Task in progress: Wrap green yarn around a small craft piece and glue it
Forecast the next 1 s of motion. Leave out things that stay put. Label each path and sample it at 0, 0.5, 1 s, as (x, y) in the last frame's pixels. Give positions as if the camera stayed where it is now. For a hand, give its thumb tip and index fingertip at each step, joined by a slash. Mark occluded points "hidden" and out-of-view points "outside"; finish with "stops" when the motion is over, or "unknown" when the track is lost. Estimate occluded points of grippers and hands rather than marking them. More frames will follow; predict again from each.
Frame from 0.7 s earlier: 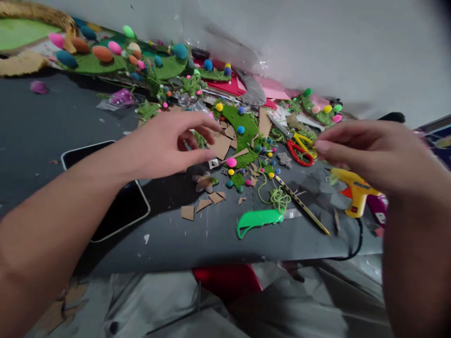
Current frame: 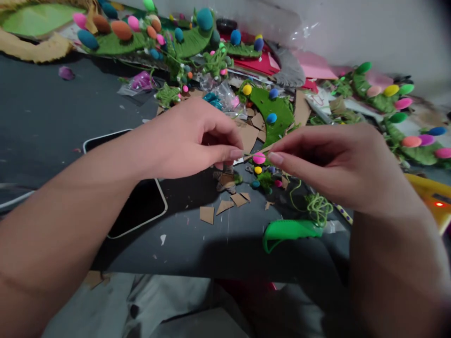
green yarn: (316, 207) (238, 171) (231, 175)
left hand: (241, 153)/(240, 160) (222, 161)/(217, 164) (215, 161)/(209, 159)
right hand: (269, 160)/(264, 160) (252, 172)/(245, 172) (247, 178)/(237, 178)

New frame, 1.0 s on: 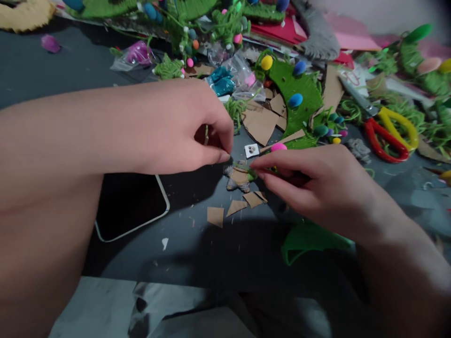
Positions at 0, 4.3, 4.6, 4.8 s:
green yarn: (244, 170) (258, 173) (259, 172) (261, 167)
left hand: (226, 152)/(217, 150) (215, 172)/(217, 169) unknown
right hand: (265, 174)/(252, 173) (259, 182)/(252, 176) (261, 180)/(256, 175) (263, 178)/(256, 166)

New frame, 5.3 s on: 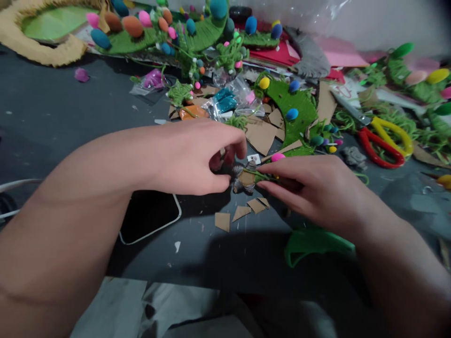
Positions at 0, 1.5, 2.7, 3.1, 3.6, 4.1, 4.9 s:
small yarn-wrapped cardboard star: (246, 178) (275, 166) (290, 138) (290, 139) (289, 141) (290, 138) (290, 137)
green yarn: (264, 175) (375, 235) (361, 213) (358, 213) (360, 216) (359, 217) (367, 218)
left hand: (226, 175)/(235, 163) (263, 180)/(265, 152) (277, 159)/(281, 120) (275, 159)/(281, 120) (277, 159)/(283, 119) stops
right hand: (264, 183)/(260, 183) (310, 163)/(291, 157) (330, 143)/(307, 119) (325, 142)/(306, 123) (331, 140)/(299, 128) (325, 141)/(304, 124) (339, 142)/(308, 119)

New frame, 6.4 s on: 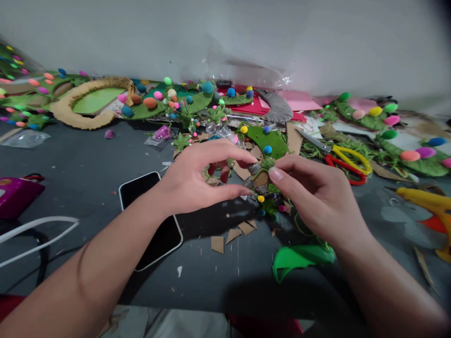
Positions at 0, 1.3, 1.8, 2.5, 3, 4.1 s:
small yarn-wrapped cardboard star: (261, 178) (262, 188) (267, 221) (261, 210) (252, 192) (253, 187)
green yarn: (307, 231) (320, 235) (321, 237) (318, 237) stops
left hand: (249, 190)/(257, 166) (251, 209)/(254, 154) (249, 231)/(280, 193) (251, 225)/(273, 194) (246, 206)/(255, 178) (247, 203)/(258, 173)
right hand: (269, 171)/(268, 181) (267, 175)/(273, 190) (265, 209)/(271, 212) (259, 207)/(258, 203) (261, 189)/(265, 189) (263, 186)/(260, 181)

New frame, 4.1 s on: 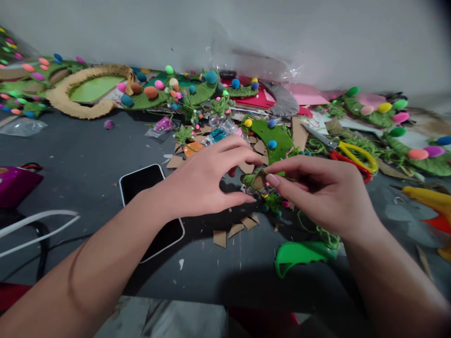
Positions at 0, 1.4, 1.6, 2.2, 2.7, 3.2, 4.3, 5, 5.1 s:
green yarn: (325, 235) (315, 233) (314, 231) (312, 232) (315, 231) (313, 230) stops
left hand: (251, 198)/(264, 167) (255, 203)/(268, 175) (255, 205)/(266, 175) (256, 202)/(266, 178) (254, 200)/(265, 174) (254, 200)/(265, 171) (252, 187)/(259, 159) (254, 186)/(262, 160) (255, 186)/(263, 161)
right hand: (270, 180)/(266, 175) (262, 179)/(269, 175) (263, 177)/(269, 177) (255, 181)/(266, 178) (267, 167)/(269, 179) (267, 166)/(266, 175) (261, 168)/(264, 175) stops

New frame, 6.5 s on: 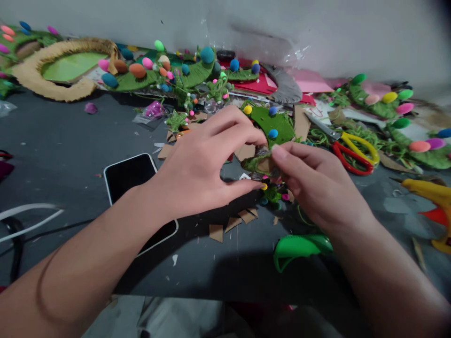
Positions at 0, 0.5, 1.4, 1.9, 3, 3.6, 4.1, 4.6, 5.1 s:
small yarn-wrapped cardboard star: (261, 164) (259, 159) (267, 216) (264, 190) (269, 165) (273, 161) (270, 162) (265, 181) (265, 173)
green yarn: (309, 220) (314, 227) (331, 230) (331, 223) (328, 228) (329, 227) (330, 228) stops
left hand: (257, 178)/(268, 151) (260, 183)/(255, 145) (250, 216)/(275, 191) (249, 196)/(260, 176) (260, 173)/(271, 153) (260, 174)/(267, 150) (264, 187)/(263, 153) (260, 198)/(277, 167) (259, 188)/(272, 154)
right hand: (272, 148)/(269, 168) (267, 156)/(267, 171) (274, 209)/(271, 213) (273, 162)/(270, 167) (271, 155)/(269, 165) (281, 150)/(273, 167) (274, 154)/(270, 165) (267, 177)/(264, 181) (272, 164)/(268, 175)

